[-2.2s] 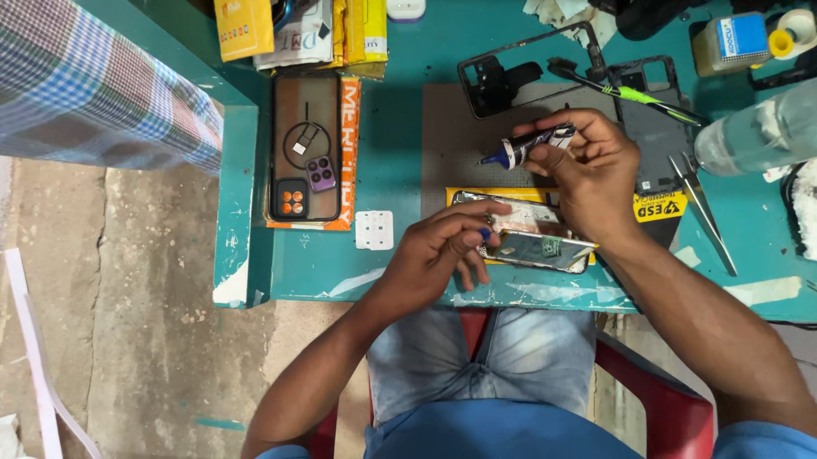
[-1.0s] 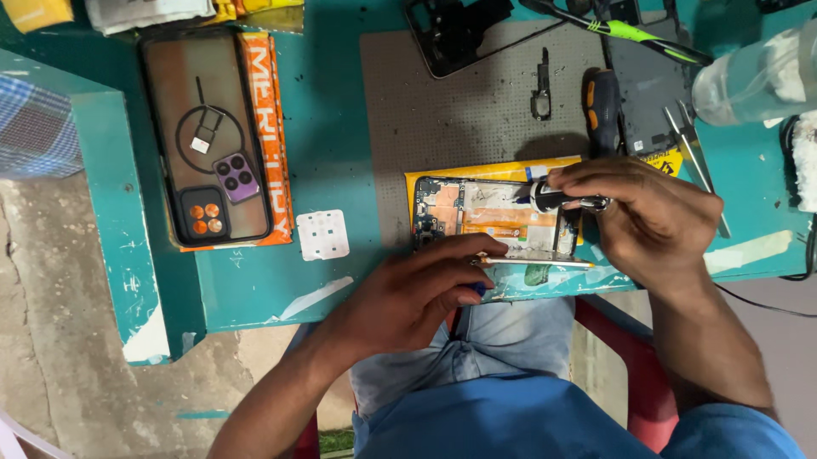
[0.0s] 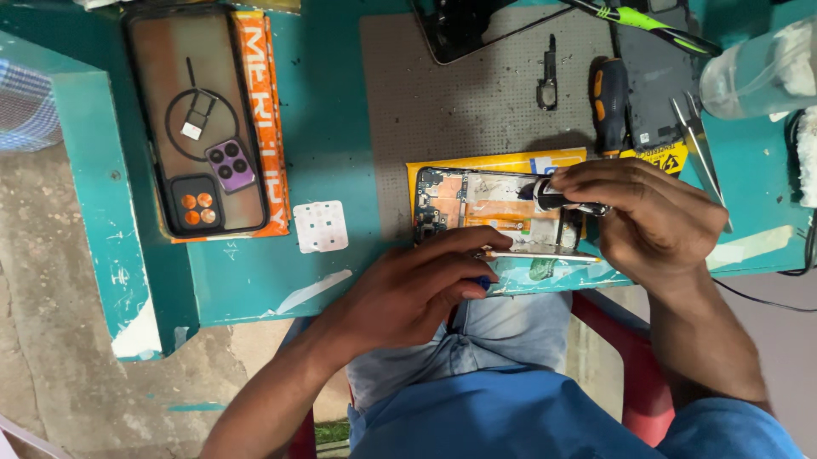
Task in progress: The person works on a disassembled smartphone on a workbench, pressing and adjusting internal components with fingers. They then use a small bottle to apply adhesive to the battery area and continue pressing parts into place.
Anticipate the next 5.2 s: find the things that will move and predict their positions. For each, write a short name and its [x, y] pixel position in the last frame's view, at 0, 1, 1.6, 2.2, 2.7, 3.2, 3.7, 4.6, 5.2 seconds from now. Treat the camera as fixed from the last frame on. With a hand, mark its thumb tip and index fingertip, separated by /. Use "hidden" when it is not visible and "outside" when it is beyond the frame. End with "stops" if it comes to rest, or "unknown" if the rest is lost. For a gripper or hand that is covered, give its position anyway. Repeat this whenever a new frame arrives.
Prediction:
adhesive tube with blue nozzle: [564, 196] [554, 180] [576, 187] [538, 183] [535, 181] [670, 199] [595, 257] [554, 228] [578, 244]
white phone battery with yellow edges: [541, 255] [544, 252] [546, 250] [543, 254] [545, 251] [540, 244] [540, 230] [537, 225] [534, 225]
left hand: [471, 291]/[488, 276] [480, 297]/[489, 277] [482, 294]/[488, 276] [475, 293]/[488, 279] [481, 297]/[488, 281] [486, 314]/[483, 288] [486, 311]/[489, 270] [490, 304]/[486, 267] [484, 308]/[483, 268]
right hand: [608, 189]/[578, 173] [601, 173]/[568, 166] [623, 177]/[592, 170] [591, 176]/[559, 171] [586, 169]/[551, 168] [674, 191]/[690, 185] [627, 284]/[620, 252] [576, 229]/[575, 216] [619, 258]/[595, 233]

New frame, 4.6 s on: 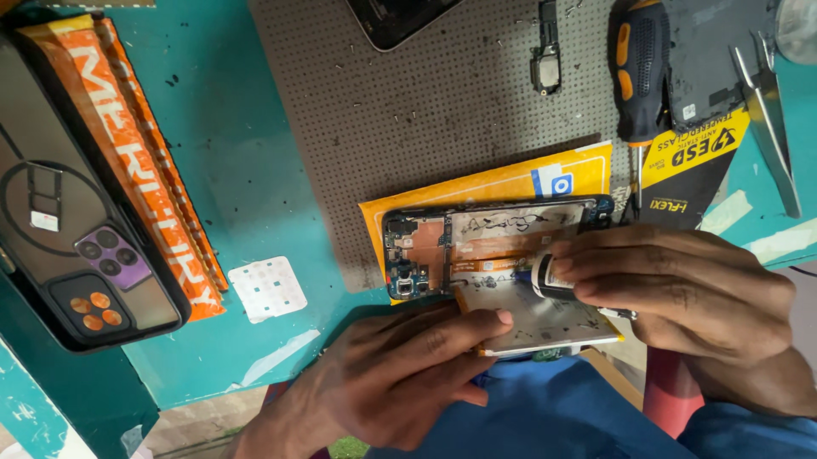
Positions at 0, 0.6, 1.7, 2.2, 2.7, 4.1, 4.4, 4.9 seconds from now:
adhesive tube with blue nozzle: [562, 279] [591, 278] [516, 279] [569, 278] [755, 226] outside outside outside
small blue tube cap: [480, 380] hidden hidden [477, 371] [468, 366] outside outside outside
white phone battery with yellow edges: [541, 320] [534, 315] [533, 326] [538, 316] [544, 307] [582, 277] stops
left hand: [483, 396]/[473, 351] [476, 395]/[470, 351] [478, 392]/[476, 342] [477, 386]/[477, 341] [471, 375]/[475, 348] outside outside outside
right hand: [590, 276]/[591, 270] [644, 292]/[616, 274] [568, 326]/[537, 276] [628, 293]/[609, 275] [771, 217]/[802, 205] outside outside outside

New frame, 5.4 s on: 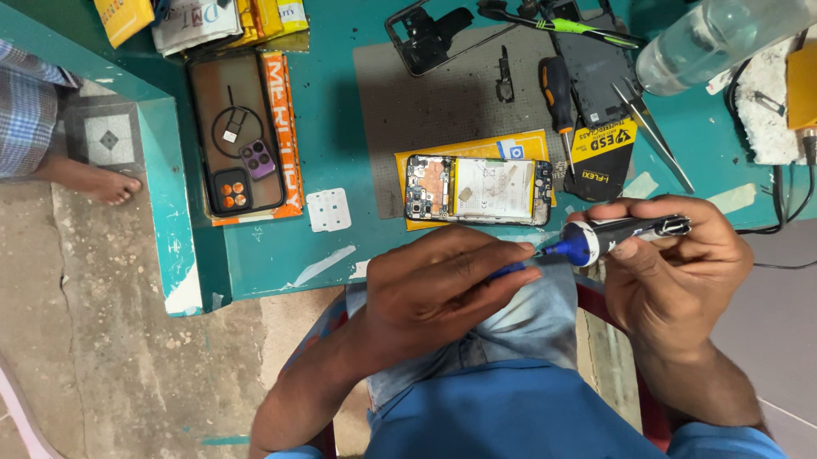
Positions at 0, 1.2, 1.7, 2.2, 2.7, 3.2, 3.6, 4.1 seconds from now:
adhesive tube with blue nozzle: [615, 237] [614, 250] [598, 242] [591, 235] [577, 238] [538, 254] [537, 198] outside
small blue tube cap: [511, 269] [508, 269] [532, 252] [519, 240] [513, 237] [483, 249] [492, 210] [478, 4]
opened smartphone body: [479, 190] [479, 190] [479, 190] [479, 190] [479, 190] [479, 190] [479, 190] [469, 207]
left hand: [531, 283]/[527, 245] [521, 281]/[516, 256] [528, 282]/[527, 237] [509, 260]/[515, 214] [506, 258]/[510, 227] [466, 270]/[481, 242] [462, 229]/[475, 198] [426, 204]/[410, 165]
right hand: [628, 239]/[636, 216] [625, 249]/[639, 232] [602, 245]/[614, 225] [590, 238]/[608, 220] [582, 236]/[598, 215] [561, 248]/[556, 234] [543, 196]/[546, 165] outside

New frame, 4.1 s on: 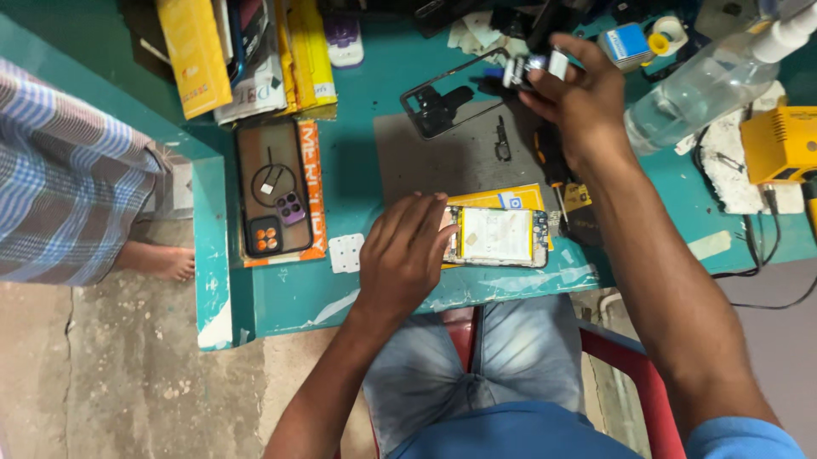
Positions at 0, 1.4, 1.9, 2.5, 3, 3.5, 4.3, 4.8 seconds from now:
adhesive tube with blue nozzle: [532, 69] hidden hidden hidden hidden hidden [438, 38] [438, 38]
small blue tube cap: [493, 75] hidden hidden hidden hidden hidden [402, 51] [402, 51]
left hand: [453, 228]/[442, 196] [459, 257]/[434, 191] [458, 259]/[437, 192] [458, 261]/[437, 192] [456, 260]/[437, 196] [460, 259]/[434, 192] [463, 265]/[434, 193] [465, 266]/[435, 192]
right hand: [536, 74]/[552, 38] [501, 257]/[495, 206] [505, 258]/[492, 222] [516, 250]/[489, 229] [506, 242]/[494, 240] [512, 245]/[484, 232] [470, 229]/[458, 195] [475, 223]/[461, 206]

